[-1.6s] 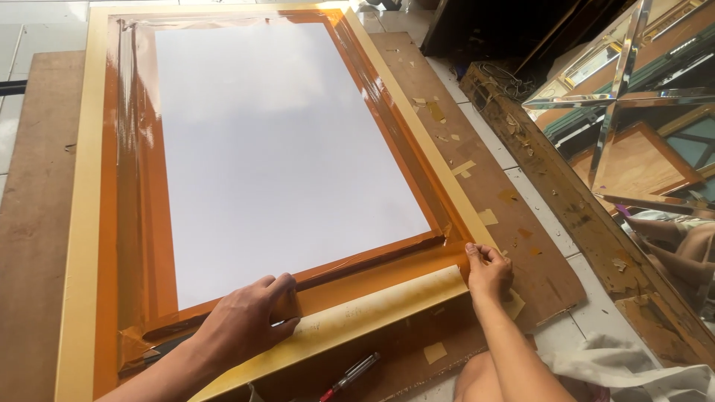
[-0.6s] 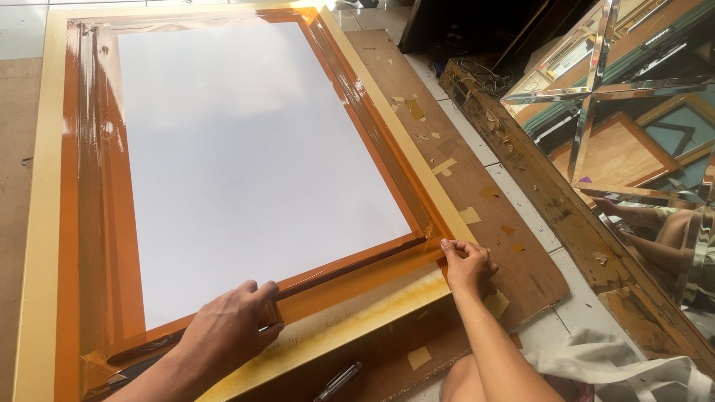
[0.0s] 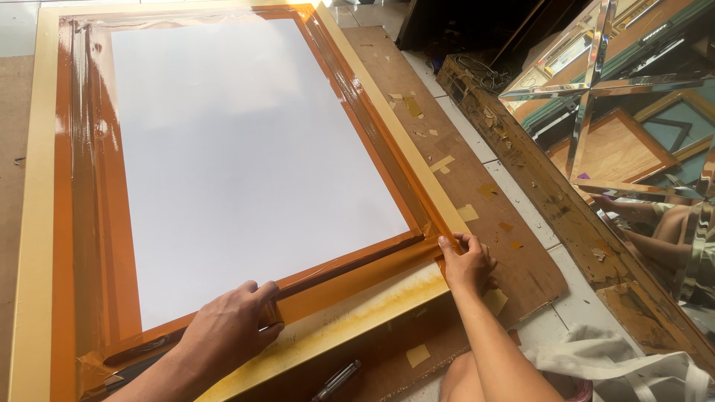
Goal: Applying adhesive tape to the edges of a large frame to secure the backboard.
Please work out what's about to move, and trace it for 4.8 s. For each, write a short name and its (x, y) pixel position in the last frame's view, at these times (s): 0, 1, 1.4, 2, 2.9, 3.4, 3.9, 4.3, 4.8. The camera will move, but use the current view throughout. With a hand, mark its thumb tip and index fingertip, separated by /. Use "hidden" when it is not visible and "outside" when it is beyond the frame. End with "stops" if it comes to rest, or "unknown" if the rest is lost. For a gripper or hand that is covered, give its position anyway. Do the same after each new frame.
brown packing tape roll: (267, 313) (269, 313) (274, 314) (241, 330) outside (133, 379) (158, 364) (152, 371) (162, 363)
grey cloth rag: outside outside outside outside (261, 360) (367, 284) (317, 327) (391, 302) (351, 305)
left hand: (277, 327)/(268, 307) (278, 327)/(267, 308) (274, 319)/(270, 311) (215, 349)/(233, 303) outside/(110, 374) (141, 378)/(150, 354) (156, 365)/(172, 344) (151, 363)/(177, 340) (150, 359)/(176, 343)
right hand: (443, 238)/(452, 240) (441, 242)/(441, 232) (401, 260)/(421, 230) outside (266, 348)/(274, 329) (353, 289)/(373, 253) (252, 373)/(258, 322) (331, 316)/(352, 271) (280, 353)/(302, 294)

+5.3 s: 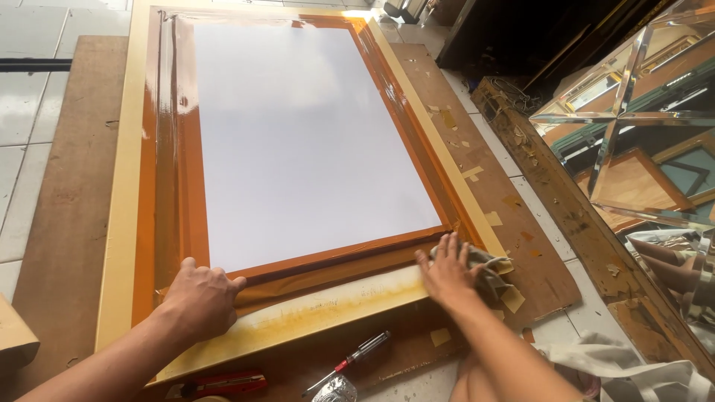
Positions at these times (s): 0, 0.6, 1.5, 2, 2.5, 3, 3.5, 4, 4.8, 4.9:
brown packing tape roll: (229, 301) (231, 297) (227, 301) (187, 284) (27, 353) (49, 346) (50, 348) (43, 352) (34, 345) (37, 344)
grey cloth rag: (478, 268) (476, 277) (334, 284) (398, 272) (395, 272) (395, 271) (273, 299) (327, 288) (212, 304) (214, 302)
left hand: (219, 296)/(230, 295) (224, 296)/(227, 296) (224, 298)/(227, 296) (202, 301)/(203, 250) (46, 325)/(37, 324) (76, 321)/(58, 309) (75, 321)/(60, 310) (72, 323)/(55, 316) (58, 315)/(45, 309) (59, 314)/(50, 306)
right hand: (416, 250)/(447, 235) (420, 248)/(458, 245) (296, 321)/(290, 284) (374, 275)/(367, 257) (373, 275)/(367, 255) (373, 276)/(366, 254) (244, 334)/(232, 299) (313, 311)/(291, 282) (210, 337)/(171, 296) (212, 332)/(174, 292)

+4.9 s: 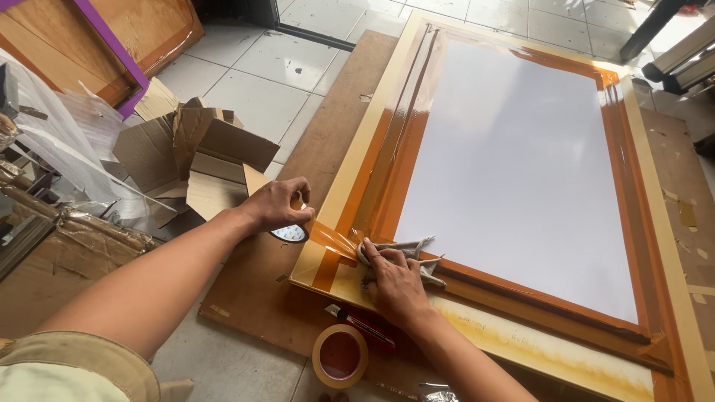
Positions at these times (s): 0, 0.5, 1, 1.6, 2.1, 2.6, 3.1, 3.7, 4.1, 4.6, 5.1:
grey cloth rag: (397, 264) (401, 264) (451, 300) (383, 263) (421, 279) (436, 289) (367, 254) (384, 264) (412, 276) (468, 300) (402, 275)
left hand: (310, 213)/(305, 204) (307, 219)/(301, 210) (308, 222)/(301, 212) (307, 215)/(304, 206) (311, 215)/(305, 206) (307, 223)/(302, 211) (307, 225)/(301, 209) (323, 213)/(318, 202) stops
right hand: (376, 285)/(366, 239) (375, 285)/(357, 246) (427, 315)/(413, 292) (359, 287)/(352, 247) (400, 298)/(395, 261) (417, 311)/(405, 272) (330, 279)/(331, 246) (342, 283)/(345, 251) (379, 305)/(374, 273) (433, 322)/(432, 284) (365, 290)/(367, 257)

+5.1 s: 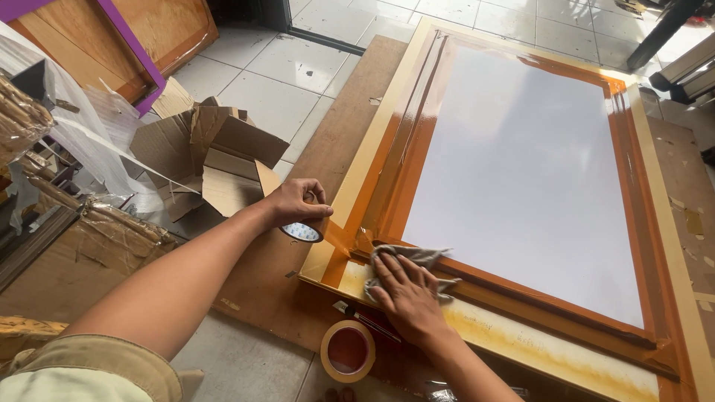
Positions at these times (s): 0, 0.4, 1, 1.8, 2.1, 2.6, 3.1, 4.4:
brown packing tape roll: (305, 224) (327, 230) (322, 226) (327, 225) (327, 226) (323, 226) (321, 226) (307, 227)
grey cloth rag: (410, 274) (453, 306) stops
red utility knife: (369, 322) (363, 319) (369, 323) (355, 277) (358, 275) (359, 273) (356, 283) (358, 306)
left hand: (332, 212)/(323, 205) (357, 219)/(349, 210) (351, 215)/(342, 208) (357, 218)/(355, 209) (356, 217)/(354, 209) (354, 221)/(351, 211) (353, 223)/(350, 212) (337, 226)/(329, 213)
right hand: (372, 287)/(375, 256) (364, 318)/(367, 313) (365, 324)/(375, 330) (355, 258)/(358, 272) (355, 256)/(359, 270) (355, 254)/(360, 268) (350, 264)/(357, 278) (353, 292)/(374, 308)

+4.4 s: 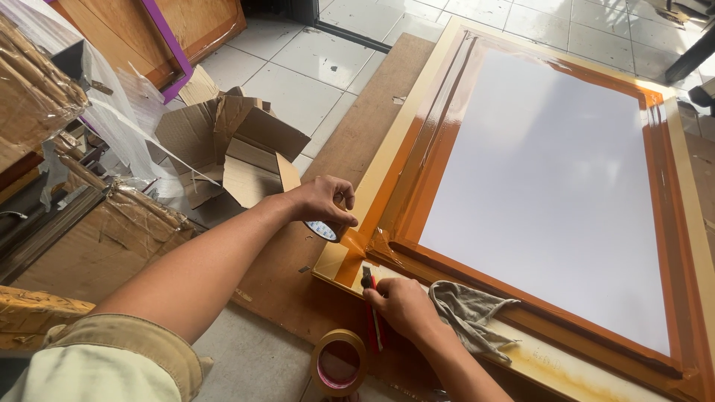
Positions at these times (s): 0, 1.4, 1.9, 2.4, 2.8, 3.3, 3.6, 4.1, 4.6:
brown packing tape roll: (325, 223) (335, 215) (335, 218) (362, 220) (383, 220) (428, 252) (448, 267) (452, 283) (476, 301)
grey cloth rag: (470, 316) (470, 316) (470, 316) (480, 327) (436, 293) (394, 350) (398, 366) stops
red utility knife: (372, 307) (355, 315) stops
left hand: (356, 224)/(348, 210) (366, 214)/(363, 201) (367, 216)/(362, 204) (390, 207)/(381, 199) (404, 193)/(396, 191) (437, 234)/(438, 225) (449, 272)/(458, 251) (465, 304)/(475, 268) (454, 302)/(488, 282)
right hand: (366, 292)/(387, 310) (380, 262)/(369, 247) (383, 283)/(362, 259) (435, 317)/(439, 283) (382, 300)/(394, 258) (437, 300)/(409, 299) (489, 271)/(437, 272) (484, 277)/(480, 282) outside

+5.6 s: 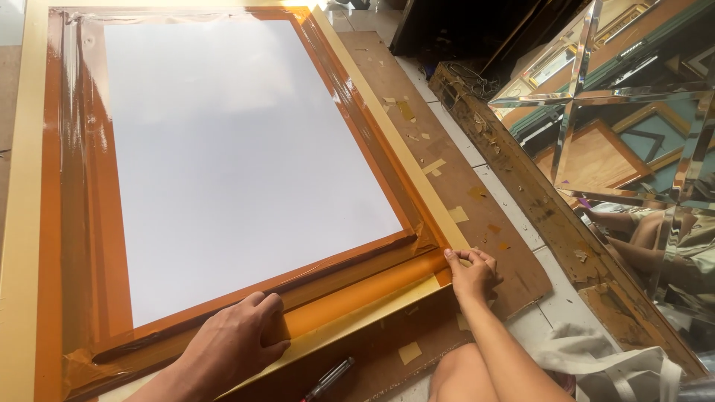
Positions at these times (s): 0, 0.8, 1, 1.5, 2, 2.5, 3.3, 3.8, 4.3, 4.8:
brown packing tape roll: (275, 327) (276, 326) (277, 326) (276, 326) (277, 326) (271, 325) (250, 309) (248, 329) (247, 330) (268, 329)
left hand: (282, 345)/(268, 326) (282, 343)/(272, 326) (285, 344)/(272, 326) (282, 344)/(271, 326) (282, 345)/(269, 325) (278, 344)/(265, 322) (252, 270)/(251, 293) (259, 293)/(254, 305) (266, 309)/(256, 304) (267, 329)/(262, 331)
right hand: (447, 252)/(451, 261) (443, 253)/(447, 259) (444, 254)/(468, 246) (437, 250)/(474, 248) (446, 236)/(475, 255) (476, 261)/(479, 249) (443, 256)/(442, 268) (452, 252)/(445, 265) (447, 251)/(466, 257) (446, 255)/(466, 258)

